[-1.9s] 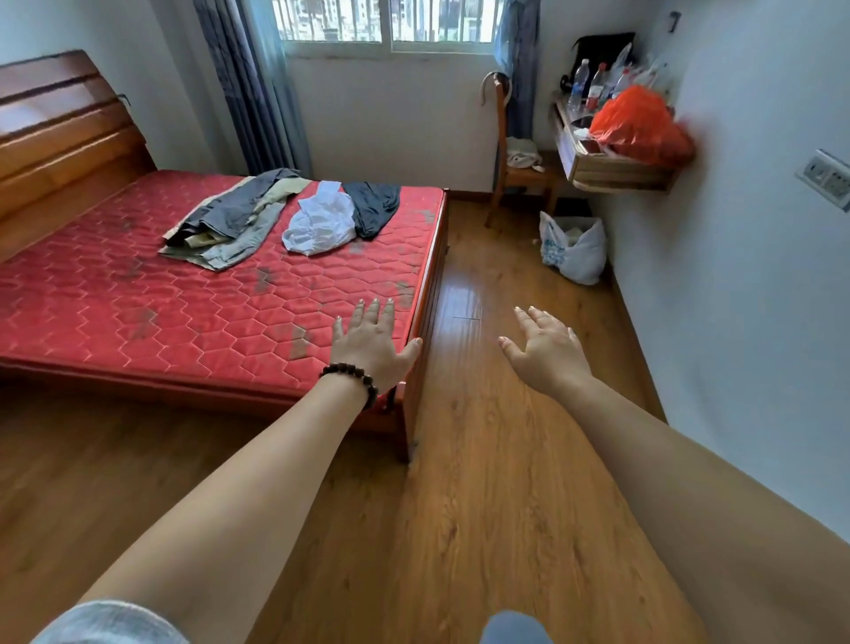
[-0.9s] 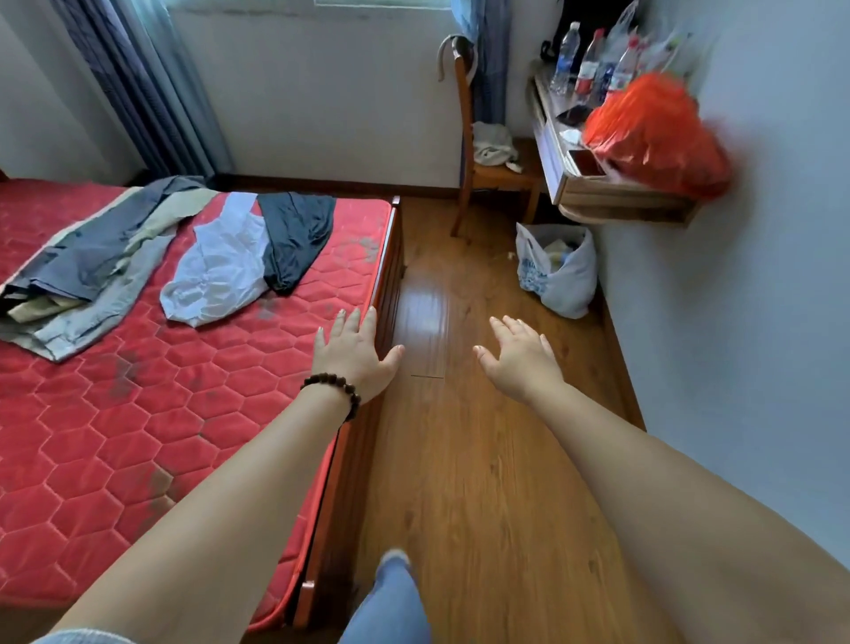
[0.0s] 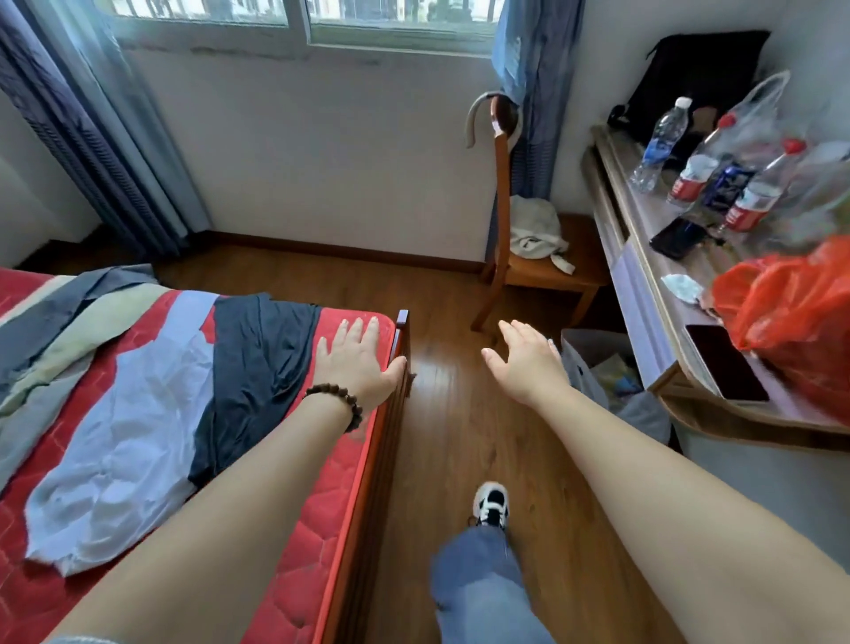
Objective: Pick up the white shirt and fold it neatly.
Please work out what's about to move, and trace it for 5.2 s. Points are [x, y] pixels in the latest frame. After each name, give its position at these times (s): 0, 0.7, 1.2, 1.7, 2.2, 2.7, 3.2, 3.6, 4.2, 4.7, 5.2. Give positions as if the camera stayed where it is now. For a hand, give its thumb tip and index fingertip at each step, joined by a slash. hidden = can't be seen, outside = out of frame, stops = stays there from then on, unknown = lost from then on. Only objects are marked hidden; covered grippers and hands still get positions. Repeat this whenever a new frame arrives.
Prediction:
white shirt: [126, 438] [126, 438] [126, 438] [126, 438] [126, 438] [126, 438] [126, 438] [126, 438] [126, 438] [126, 438] [150, 412]
left hand: [400, 352]/[373, 312] [404, 181]/[377, 168] [316, 155]/[286, 153] [240, 177]/[207, 185] [212, 211]/[190, 230] [227, 213]/[221, 231] [230, 234]/[229, 252] [205, 277]/[201, 300] [138, 373]/[135, 402] [123, 475]/[117, 507] [127, 449]/[133, 459]
right hand: [485, 345]/[502, 319] [447, 169]/[450, 159] [352, 141]/[348, 133] [258, 156]/[245, 152] [192, 190]/[167, 194] [186, 207]/[163, 220] [183, 234]/[161, 249] [164, 273]/[142, 289] [86, 374]/[62, 393] [101, 447]/[49, 469] [80, 426]/[73, 440]

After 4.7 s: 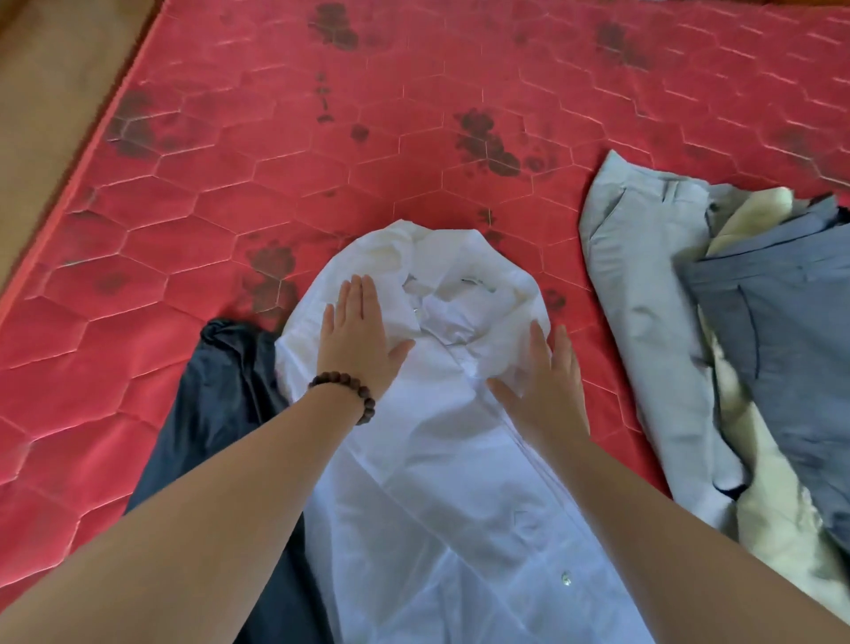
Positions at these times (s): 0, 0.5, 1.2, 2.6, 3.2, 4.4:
white shirt: [445, 445] [457, 474] [491, 551] hidden hidden hidden
left hand: [408, 334]/[361, 274] [420, 372]/[412, 366] [541, 387]/[493, 315] unknown
right hand: [486, 376]/[536, 321] [556, 406]/[548, 380] [615, 497]/[653, 471] unknown

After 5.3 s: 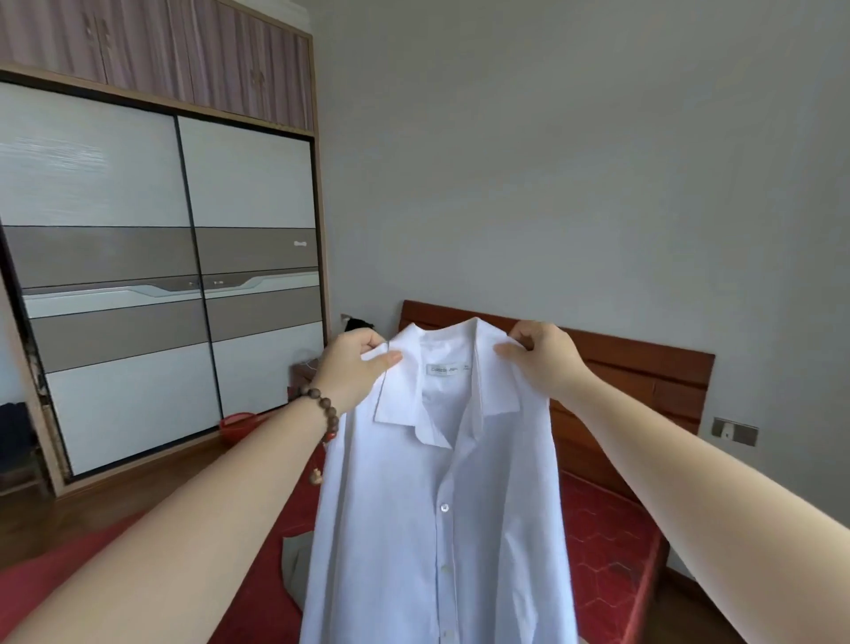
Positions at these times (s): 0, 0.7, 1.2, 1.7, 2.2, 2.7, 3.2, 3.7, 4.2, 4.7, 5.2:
white shirt: [445, 498] [457, 485] [451, 483] [449, 492] [449, 484] [433, 472] [334, 541] [250, 596] [188, 468] outside outside
left hand: [398, 352]/[382, 360] [470, 363]/[461, 338] [441, 355]/[445, 334] [412, 425]/[370, 424] [401, 471]/[376, 486] [312, 489]/[280, 516] [131, 586]/[128, 604] outside outside outside outside
right hand: [501, 347]/[513, 356] [464, 329]/[442, 341] [467, 356]/[457, 343] [449, 348]/[444, 336] [453, 321]/[449, 307] [467, 320]/[466, 305] [380, 399]/[385, 381] [257, 437]/[263, 420] [219, 372]/[225, 359] [343, 567]/[338, 570] outside

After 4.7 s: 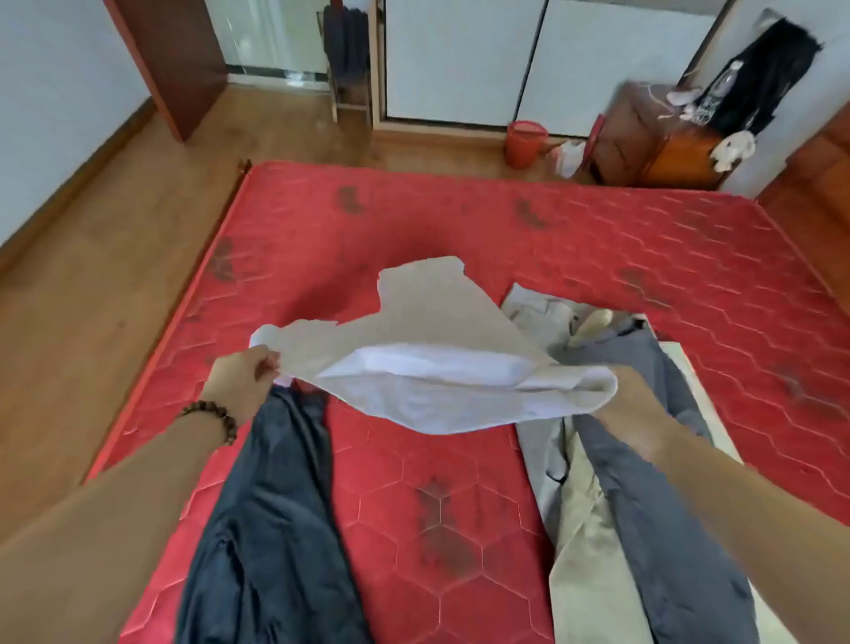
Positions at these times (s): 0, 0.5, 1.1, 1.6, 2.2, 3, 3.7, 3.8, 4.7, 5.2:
white shirt: [432, 359] [418, 483] [422, 481] [422, 481] [422, 481] [422, 481] [422, 481] [422, 481] [427, 500] [425, 498]
left hand: [269, 371]/[272, 370] [261, 577]/[268, 573] [339, 613]/[377, 588] [387, 623]/[384, 588] [430, 451]/[422, 421] [413, 383]/[408, 359] [330, 460]/[334, 440] [285, 479]/[308, 447] [191, 474]/[181, 481] [128, 467]/[145, 440]
right hand: [579, 401]/[573, 407] outside outside outside/[441, 640] [437, 449]/[441, 423] [416, 384]/[417, 363] [393, 470]/[394, 442] [363, 475]/[363, 447] [302, 484]/[319, 497] [291, 489]/[305, 469]

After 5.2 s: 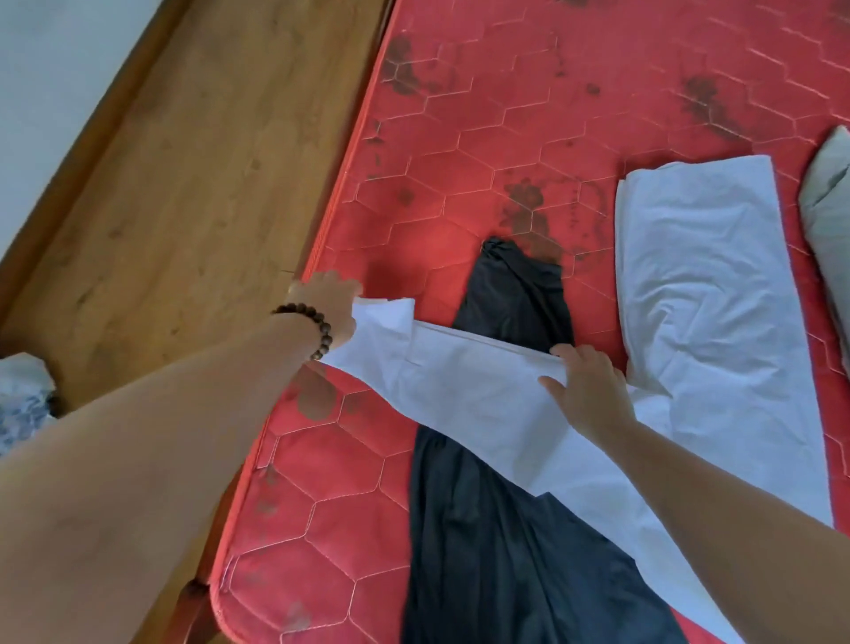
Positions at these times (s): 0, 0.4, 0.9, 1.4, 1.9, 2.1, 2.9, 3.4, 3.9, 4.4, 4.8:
white shirt: [684, 412] [681, 403] [645, 404] [649, 399] [678, 415] [678, 415] [678, 415] [678, 415] [675, 409] [670, 405] [668, 406]
left hand: [346, 314]/[356, 285] [383, 350]/[337, 302] [321, 335]/[316, 343] [318, 323]/[315, 330] [430, 378]/[426, 341] [438, 381]/[426, 341] [565, 507]/[567, 433] [519, 428]/[525, 391] [408, 329]/[411, 320] [396, 307]/[377, 304] [384, 312]/[350, 293]
right hand: [542, 374]/[554, 352] [447, 366]/[452, 343] [356, 345]/[346, 338] [403, 334]/[417, 311] [440, 408]/[447, 375] [527, 427]/[537, 391] [613, 561]/[646, 488] [658, 591]/[658, 541] [540, 386]/[537, 364] [537, 357]/[548, 366] [537, 356]/[553, 372]

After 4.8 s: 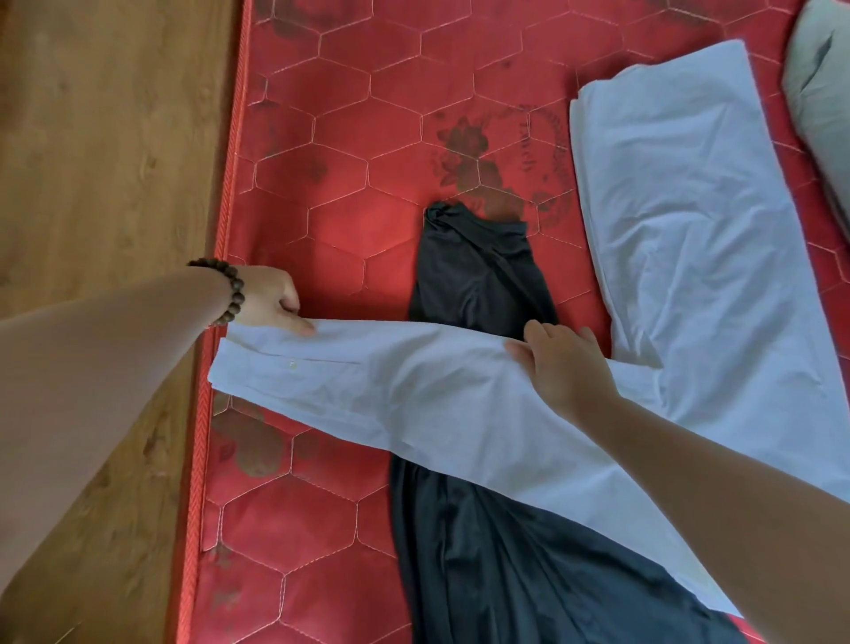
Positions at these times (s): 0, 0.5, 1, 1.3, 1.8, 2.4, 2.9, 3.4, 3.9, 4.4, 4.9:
white shirt: [677, 372] [669, 369] [667, 384] [667, 384] [667, 384] [667, 384] [695, 336] [674, 364] [642, 360] [655, 362] [652, 366]
left hand: [319, 324]/[267, 312] [291, 305]/[272, 284] [376, 420]/[392, 362] [316, 397]/[352, 339] [329, 431]/[324, 352] [245, 338]/[274, 301] [597, 449]/[508, 307] [655, 476]/[670, 400] [657, 514]/[687, 433] [629, 379]/[670, 320] [665, 401]/[633, 370]
right hand: [514, 341]/[536, 356] [509, 348]/[524, 331] [402, 429]/[408, 387] [375, 443]/[379, 397] [485, 421]/[497, 371] [315, 415]/[341, 344] [653, 244]/[618, 190] outside outside [717, 516]/[714, 543] [693, 514]/[692, 515]

